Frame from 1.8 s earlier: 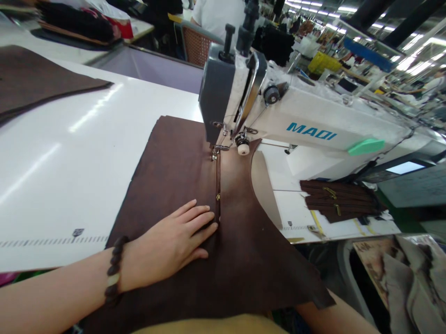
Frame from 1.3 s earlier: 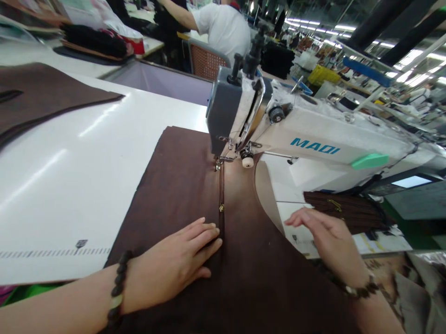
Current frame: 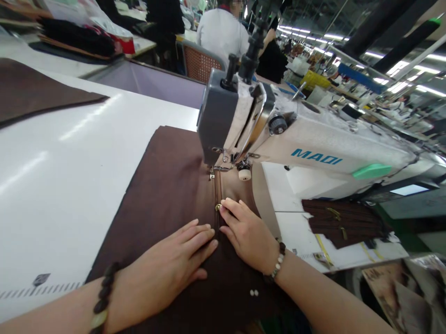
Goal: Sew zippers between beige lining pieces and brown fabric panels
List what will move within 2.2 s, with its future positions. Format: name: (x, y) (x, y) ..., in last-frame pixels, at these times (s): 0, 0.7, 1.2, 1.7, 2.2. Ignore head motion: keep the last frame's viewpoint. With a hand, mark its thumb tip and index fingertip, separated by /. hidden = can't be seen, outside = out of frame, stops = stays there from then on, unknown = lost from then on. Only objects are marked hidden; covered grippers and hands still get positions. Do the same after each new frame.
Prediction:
brown fabric panel with zipper and beige lining: (206, 232) (198, 204) (197, 192) (199, 189) (201, 189)
left hand: (211, 270)/(219, 247) (208, 220)/(216, 209) (207, 204)/(214, 197) (209, 218)/(215, 202) (211, 220)/(216, 202)
right hand: (222, 226)/(216, 208) (220, 193)/(216, 180) (220, 184)/(219, 184) stops

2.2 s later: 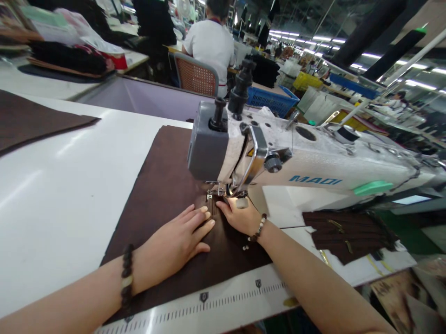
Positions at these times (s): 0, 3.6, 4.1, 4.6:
brown fabric panel with zipper and beige lining: (199, 212) (260, 218) (260, 224) (259, 208)
left hand: (210, 246)/(215, 224) (191, 224)/(206, 211) (201, 214)/(207, 215) (205, 199)/(213, 206)

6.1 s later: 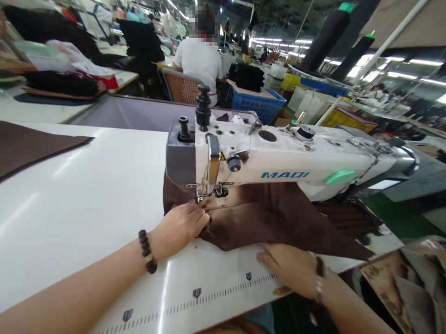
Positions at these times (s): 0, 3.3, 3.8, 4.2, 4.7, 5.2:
brown fabric panel with zipper and beige lining: (254, 213) (233, 212) stops
left hand: (206, 219)/(201, 226) (207, 233)/(200, 205) (207, 231)/(202, 204) (207, 231)/(201, 204) (206, 232)/(201, 205) (208, 232)/(198, 207)
right hand: (259, 260)/(254, 250) (224, 222)/(220, 206) (210, 217)/(204, 206) stops

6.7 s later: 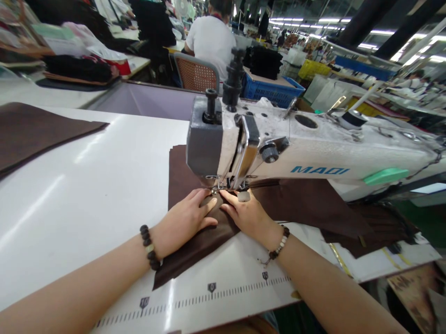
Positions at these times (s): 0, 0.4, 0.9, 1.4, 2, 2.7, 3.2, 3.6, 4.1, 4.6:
brown fabric panel with zipper and beige lining: (251, 204) (250, 205) (249, 204) (251, 265) (231, 260) (229, 256) (230, 261) (235, 274) (240, 318) hidden
right hand: (222, 206)/(220, 199) (222, 204)/(220, 200) (223, 203)/(219, 194) (242, 235)/(229, 225) (224, 226)/(217, 206) (223, 222)/(218, 204) (229, 213)/(218, 209) (234, 218)/(216, 218) outside/(230, 266) unknown

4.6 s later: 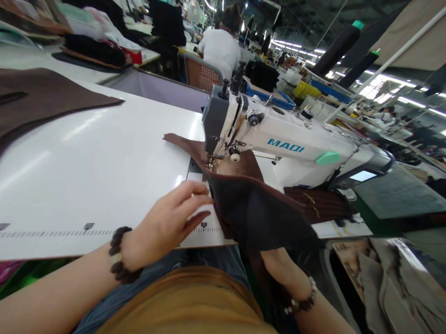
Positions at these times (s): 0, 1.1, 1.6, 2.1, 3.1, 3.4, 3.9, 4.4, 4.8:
brown fabric panel with zipper and beige lining: hidden (229, 198) (229, 199) (217, 227) (215, 217) (215, 216) (215, 215) (215, 213) (214, 209)
left hand: (209, 209)/(216, 202) (215, 244)/(213, 249) (215, 244)/(212, 249) (182, 186)/(178, 189) (206, 209)/(212, 195) (203, 214)/(214, 180) (203, 217)/(213, 181) (202, 216)/(211, 179) (204, 208)/(213, 175)

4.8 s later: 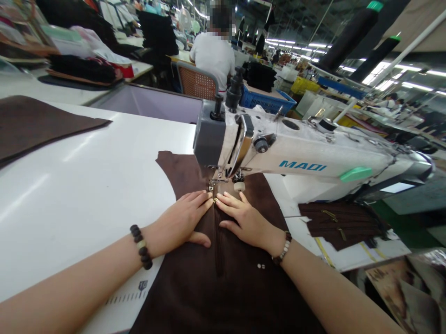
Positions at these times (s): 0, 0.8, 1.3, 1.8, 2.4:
brown fabric panel with zipper and beige lining: (220, 246) (219, 243) (217, 231) (219, 238) (219, 235)
left hand: (208, 246)/(215, 201) (211, 233)/(214, 219) (209, 215)/(214, 202) (213, 255)/(216, 234) (209, 261)/(217, 246)
right hand: (221, 223)/(214, 203) (219, 215)/(215, 198) (217, 199)/(213, 186) (223, 242)/(218, 216) (227, 237)/(218, 214)

